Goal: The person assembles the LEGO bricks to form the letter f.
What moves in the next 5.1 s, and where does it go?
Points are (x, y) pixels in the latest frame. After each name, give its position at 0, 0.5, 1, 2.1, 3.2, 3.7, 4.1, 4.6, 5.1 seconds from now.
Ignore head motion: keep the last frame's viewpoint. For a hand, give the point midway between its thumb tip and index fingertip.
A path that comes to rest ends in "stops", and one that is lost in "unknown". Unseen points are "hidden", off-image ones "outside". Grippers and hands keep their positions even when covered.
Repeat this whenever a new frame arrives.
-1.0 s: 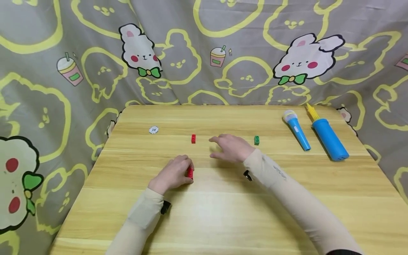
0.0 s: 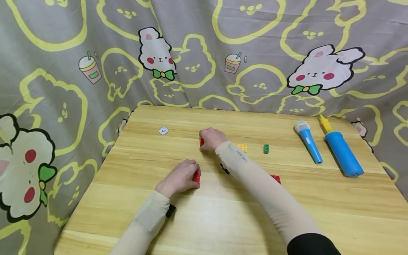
narrow red LEGO brick: (202, 142) (203, 142) (212, 145) (206, 175) stops
left hand: (198, 183) (200, 182) (204, 182) stops
right hand: (201, 144) (203, 146) (212, 149) (204, 181) (202, 179) (203, 180) (204, 180) (203, 180) (227, 151)

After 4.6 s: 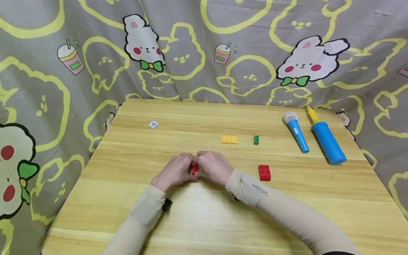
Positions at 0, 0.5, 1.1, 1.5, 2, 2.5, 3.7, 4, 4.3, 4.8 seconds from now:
flat yellow LEGO plate: (229, 140) (229, 140) (227, 139) (227, 140) (218, 145) (203, 159) (198, 167) stops
right hand: (194, 173) (218, 143) (228, 141) (228, 141) (219, 146) (205, 161) (197, 171) stops

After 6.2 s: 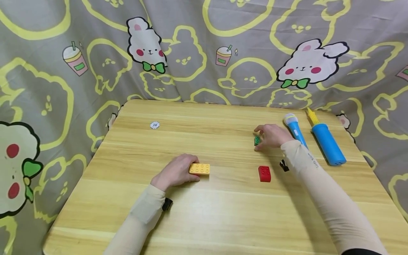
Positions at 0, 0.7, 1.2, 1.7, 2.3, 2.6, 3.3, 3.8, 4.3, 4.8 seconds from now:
small green LEGO brick: (257, 141) (256, 140) (253, 140) (241, 139) (213, 153) (204, 159) (200, 165) stops
right hand: (256, 140) (256, 143) (254, 144) (241, 144) (214, 160) (205, 165) (201, 170) (201, 170) (201, 170) (214, 167)

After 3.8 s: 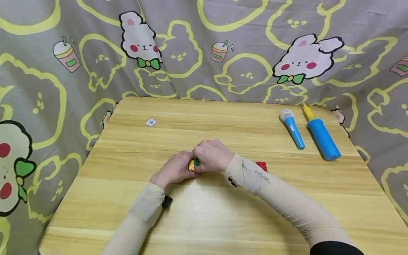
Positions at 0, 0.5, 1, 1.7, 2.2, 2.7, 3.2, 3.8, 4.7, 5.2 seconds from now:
flat yellow LEGO plate: (193, 166) (193, 166) (200, 165) (201, 166) (201, 166) (200, 166) (200, 166) (195, 168) stops
wide red curved LEGO brick: (261, 166) (261, 166) (261, 167) (261, 167) (259, 166) (252, 161) (216, 157) (198, 162) stops
right hand: (198, 167) (198, 167) (211, 164) (256, 168) (260, 168) (248, 163) (212, 160) (195, 165) stops

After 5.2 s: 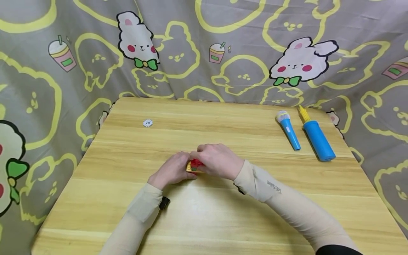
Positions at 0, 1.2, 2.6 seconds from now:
flat yellow LEGO plate: (191, 167) (193, 168) (212, 162)
wide red curved LEGO brick: (197, 163) (196, 164) (215, 151)
left hand: (197, 172) (196, 174) (210, 164)
right hand: (194, 166) (196, 168) (215, 157)

